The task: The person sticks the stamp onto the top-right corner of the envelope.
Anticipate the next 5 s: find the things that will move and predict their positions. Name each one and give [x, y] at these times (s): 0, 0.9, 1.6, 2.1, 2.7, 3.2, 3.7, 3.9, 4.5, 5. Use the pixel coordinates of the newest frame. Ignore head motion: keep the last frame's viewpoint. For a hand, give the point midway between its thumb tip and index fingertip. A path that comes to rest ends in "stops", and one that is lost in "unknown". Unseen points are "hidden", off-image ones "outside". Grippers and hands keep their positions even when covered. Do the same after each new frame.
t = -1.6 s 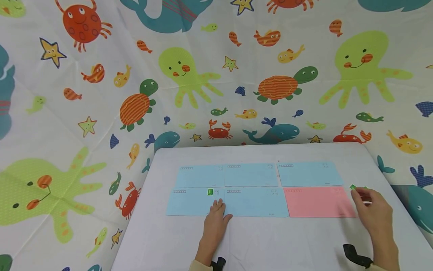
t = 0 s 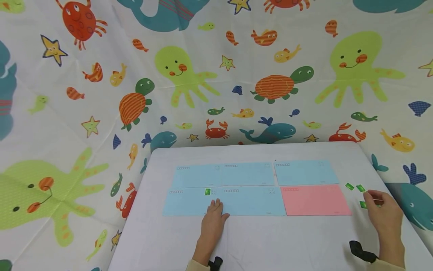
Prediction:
green postage stamp: [363, 204] [363, 204] [363, 204] [363, 203] [362, 202] [363, 203] [362, 202] [362, 201] [359, 197] [352, 191]
right hand: [369, 193] [372, 200] [370, 206] [366, 208] [365, 208] [368, 207] [369, 205] [369, 204] [365, 199] [360, 193]

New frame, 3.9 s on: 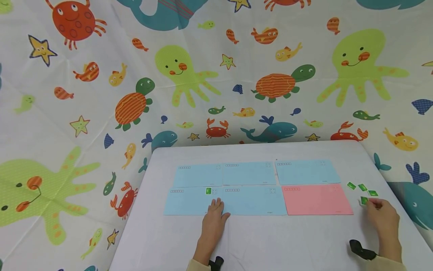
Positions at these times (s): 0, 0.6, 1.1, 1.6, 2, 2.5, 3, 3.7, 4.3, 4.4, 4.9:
green postage stamp: [364, 200] [361, 197] [354, 191] [354, 191] [354, 192] [353, 192] [351, 191] [349, 191] [346, 192] stops
right hand: [371, 204] [367, 198] [362, 192] [359, 192] [358, 192] [357, 193] [354, 192] [349, 192] [348, 192] [347, 193] [343, 191]

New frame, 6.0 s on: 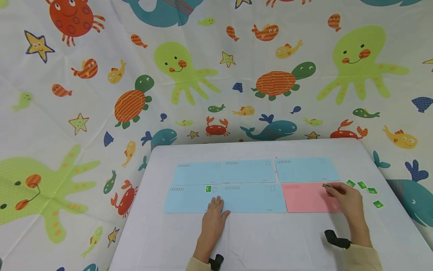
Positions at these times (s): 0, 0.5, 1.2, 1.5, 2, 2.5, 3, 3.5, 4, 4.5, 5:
green postage stamp: [326, 185] [319, 184] [308, 183] [303, 183] [297, 181] [290, 181] [280, 184] [272, 187] [268, 188] stops
right hand: [324, 187] [318, 187] [309, 185] [304, 184] [297, 182] [289, 182] [281, 184] [273, 187] [269, 189] stops

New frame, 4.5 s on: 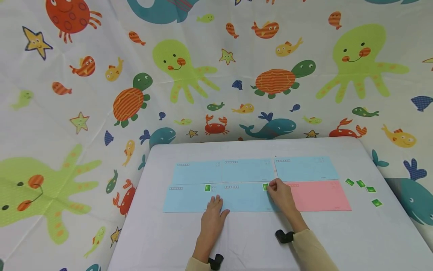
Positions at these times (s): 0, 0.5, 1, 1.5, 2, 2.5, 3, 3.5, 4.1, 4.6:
right hand: [266, 188] [265, 187] [266, 187] [268, 185] [274, 184] [284, 182] [290, 182] [297, 182] [308, 182] [319, 183]

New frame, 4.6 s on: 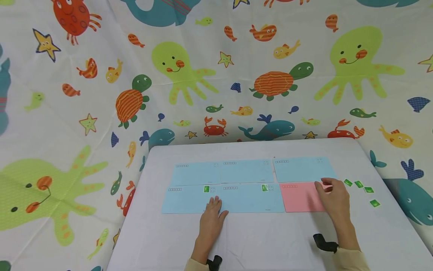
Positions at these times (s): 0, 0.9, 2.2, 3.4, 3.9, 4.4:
right hand: [318, 183] [332, 185] [352, 187] [368, 196] [371, 202] [373, 204]

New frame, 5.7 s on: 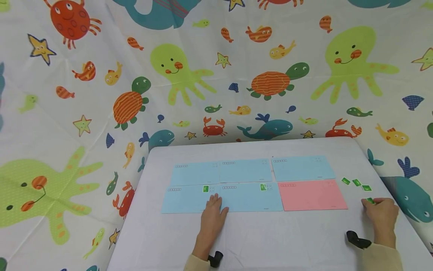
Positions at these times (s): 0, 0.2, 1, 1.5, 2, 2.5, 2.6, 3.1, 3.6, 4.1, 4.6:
green postage stamp: [371, 200] [371, 200] [370, 200] [370, 200] [369, 200] [369, 200] [369, 200] [368, 198] [365, 195] [360, 192] [359, 188]
left hand: [220, 205] [226, 205] [255, 204] [271, 203] [279, 202] [284, 204] stops

